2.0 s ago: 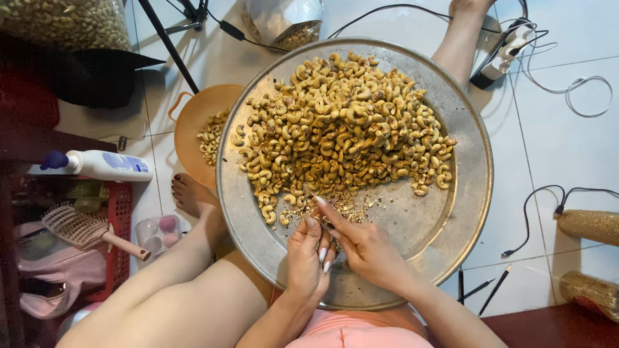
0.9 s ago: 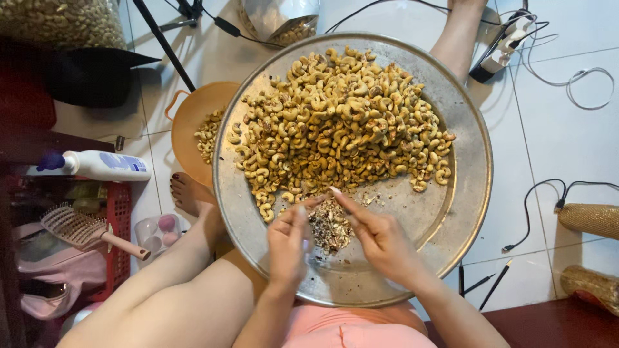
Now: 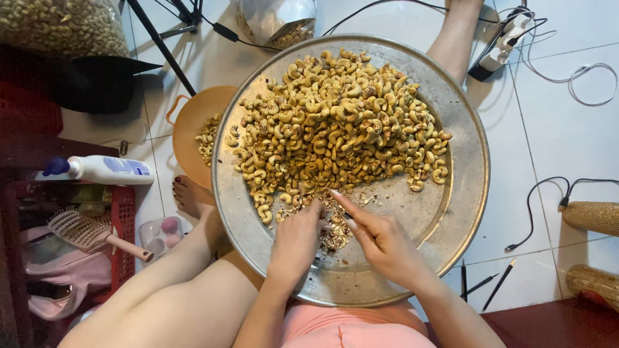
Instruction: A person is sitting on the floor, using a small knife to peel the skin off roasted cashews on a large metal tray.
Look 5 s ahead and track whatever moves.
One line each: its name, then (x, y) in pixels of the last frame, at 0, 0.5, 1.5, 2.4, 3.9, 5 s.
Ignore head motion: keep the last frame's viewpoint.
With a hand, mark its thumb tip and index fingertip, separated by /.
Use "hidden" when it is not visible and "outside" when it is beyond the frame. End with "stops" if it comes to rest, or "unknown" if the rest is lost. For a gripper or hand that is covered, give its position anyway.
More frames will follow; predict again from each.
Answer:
small black-handled knife: (347, 217) (348, 219) (342, 224) (340, 219) (357, 221) (327, 226)
handful of peeled cashews: hidden hidden (302, 238) (316, 248) hidden hidden
left hand: (318, 222)/(321, 215) (314, 213)/(325, 211) (294, 205)/(315, 193) (306, 212)/(330, 209) (300, 205)/(315, 195) (306, 227)/(319, 216)
right hand: (349, 226)/(335, 193) (348, 227)/(334, 196) (328, 232)/(323, 215) (325, 225)/(325, 221) (361, 229)/(345, 197) (332, 235)/(318, 202)

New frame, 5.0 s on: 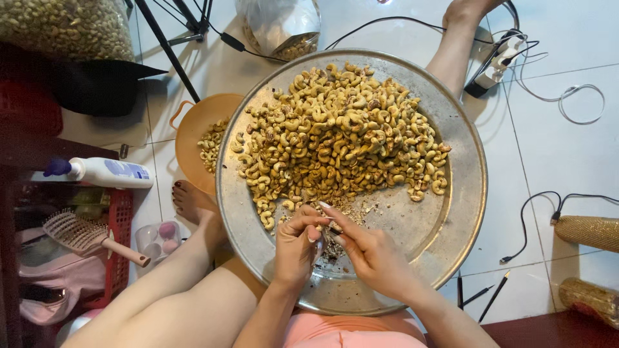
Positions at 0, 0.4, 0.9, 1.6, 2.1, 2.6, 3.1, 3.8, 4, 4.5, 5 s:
small black-handled knife: (334, 231) (333, 231) (336, 233) (343, 223) (331, 230) (331, 227) (332, 228) (336, 238) (329, 239) (319, 234) (313, 237)
left hand: (314, 231)/(326, 221) (313, 229)/(324, 219) (316, 225)/(326, 229) (316, 218)/(322, 207) (313, 221)/(317, 216) (313, 222)/(318, 216) (315, 223)/(321, 218) (306, 231)/(319, 220) (301, 230)/(316, 224) (299, 234)/(311, 224) (292, 230)/(305, 225)
right hand: (339, 239)/(325, 207) (337, 240)/(326, 210) (341, 242)/(327, 205) (344, 233)/(338, 197) (335, 240)/(325, 209) (336, 237)/(323, 211) (338, 240)/(326, 211) (339, 247)/(326, 211) (333, 249)/(319, 215) (328, 245)/(314, 215) (317, 246)/(303, 215)

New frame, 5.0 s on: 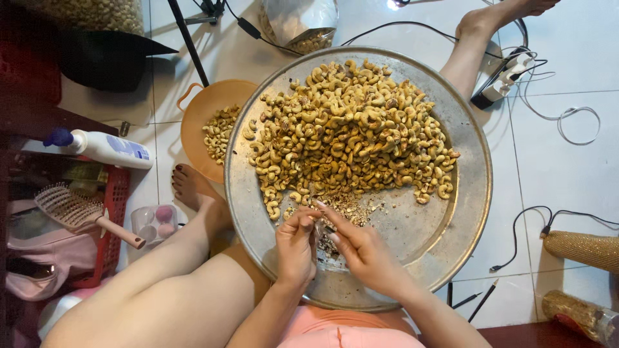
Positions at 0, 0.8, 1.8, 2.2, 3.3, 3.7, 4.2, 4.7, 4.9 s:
small black-handled knife: (329, 228) (331, 225) (352, 227) (361, 216) (367, 230) (365, 227) (362, 225) (385, 226) (387, 225)
roasted cashew: hidden hidden hidden hidden (334, 226) (344, 220) (348, 233) hidden hidden
left hand: (306, 220)/(318, 216) (312, 218)/(320, 214) (303, 210)/(316, 212) (237, 142)/(212, 123) (329, 215)/(328, 210) (339, 226)/(339, 209) (340, 240)/(330, 227) (355, 240)/(360, 224) (317, 221)/(328, 204)
right hand: (332, 238)/(319, 205) (340, 235)/(329, 206) (353, 235)/(356, 202) (361, 227)/(360, 192) (352, 233)/(352, 197) (350, 227)/(356, 235) (354, 224)/(352, 239) (369, 226)/(372, 235) (371, 228)/(372, 229)

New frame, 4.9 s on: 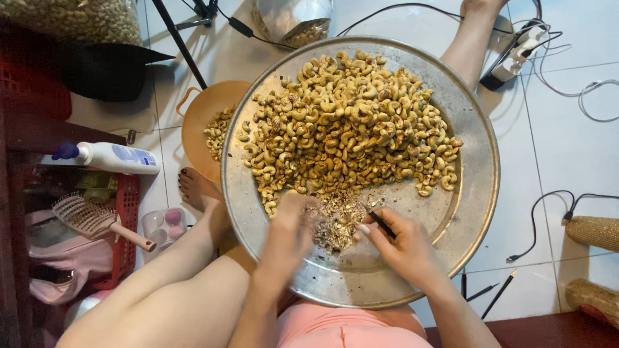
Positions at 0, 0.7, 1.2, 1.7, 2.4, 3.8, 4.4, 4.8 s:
small black-handled knife: (380, 223) (382, 222) (349, 229) (334, 235) (334, 234) (359, 219) (371, 231) (359, 222)
roasted cashew: (289, 217) (306, 217) (318, 217) (318, 226) (321, 227) (307, 210) (298, 212) (307, 210)
left hand: (309, 222)/(317, 204) (310, 203)/(309, 200) (316, 221)/(323, 212) (312, 229)/(324, 218) (315, 230)/(330, 221) (306, 209)/(313, 200) (295, 210)/(302, 203) (309, 216)/(310, 218)
right hand: (364, 228)/(365, 228) (368, 222)/(362, 216) (352, 235)/(340, 199) (335, 242)/(319, 210) (335, 242)/(319, 211) (358, 227)/(354, 221) (371, 244)/(374, 239) (359, 233)/(344, 200)

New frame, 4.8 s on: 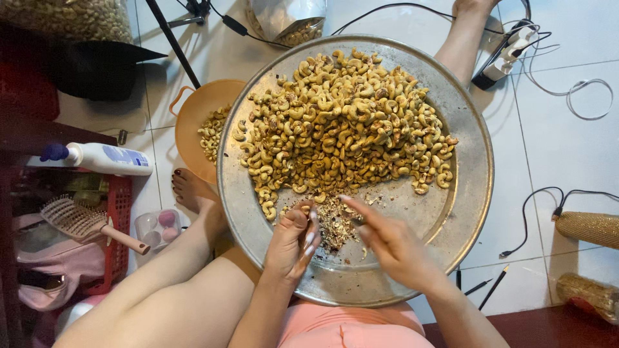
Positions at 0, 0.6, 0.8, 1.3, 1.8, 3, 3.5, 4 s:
small black-handled knife: (359, 220) (353, 216) (350, 218) (342, 232) (332, 230) (345, 226) (332, 232) (338, 221)
roasted cashew: (306, 209) (315, 218) (310, 213) (313, 217) (319, 223) (307, 210) (306, 218) hidden
left hand: (308, 215)/(308, 217) (311, 218)/(317, 214) (308, 211)/(313, 200) (308, 224)/(324, 213) (314, 229)/(325, 218) (309, 218)/(315, 201) (315, 221)/(316, 212) (302, 205)/(310, 187)
right hand: (359, 231)/(343, 199) (355, 223)/(346, 189) (353, 226)/(343, 193) (345, 239)/(327, 202) (338, 239)/(325, 210) (348, 231)/(340, 191) (339, 240)/(324, 205) (339, 231)/(328, 201)

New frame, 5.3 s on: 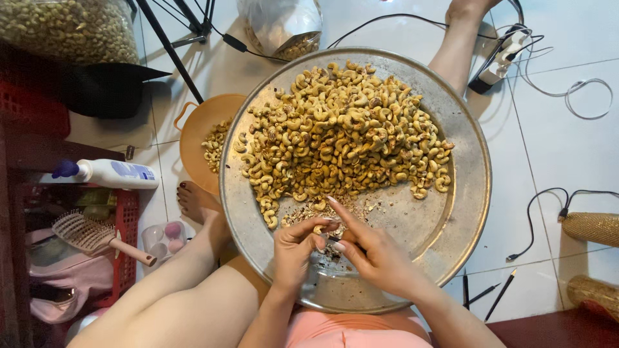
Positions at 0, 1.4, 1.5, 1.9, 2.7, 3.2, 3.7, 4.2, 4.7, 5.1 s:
small black-handled knife: (333, 239) (335, 231) (334, 235) (332, 236) (332, 233) (333, 233) (341, 232) (340, 231) (347, 232) (349, 224)
left hand: (328, 233)/(328, 222) (326, 238)/(324, 221) (327, 238)/(324, 221) (329, 240)/(325, 220) (329, 240)/(325, 221) (330, 239)/(325, 222) (332, 240)/(331, 223) (326, 240)/(329, 220) (318, 224)/(322, 214) (302, 225)/(317, 216)
right hand: (340, 246)/(329, 198) (341, 239)/(326, 211) (341, 241)/(326, 211) (338, 243)/(328, 208) (335, 242)/(322, 205) (340, 241)/(327, 208) (344, 242)/(328, 217) (344, 240)/(329, 217) (351, 239)/(335, 210) (353, 234)/(341, 202)

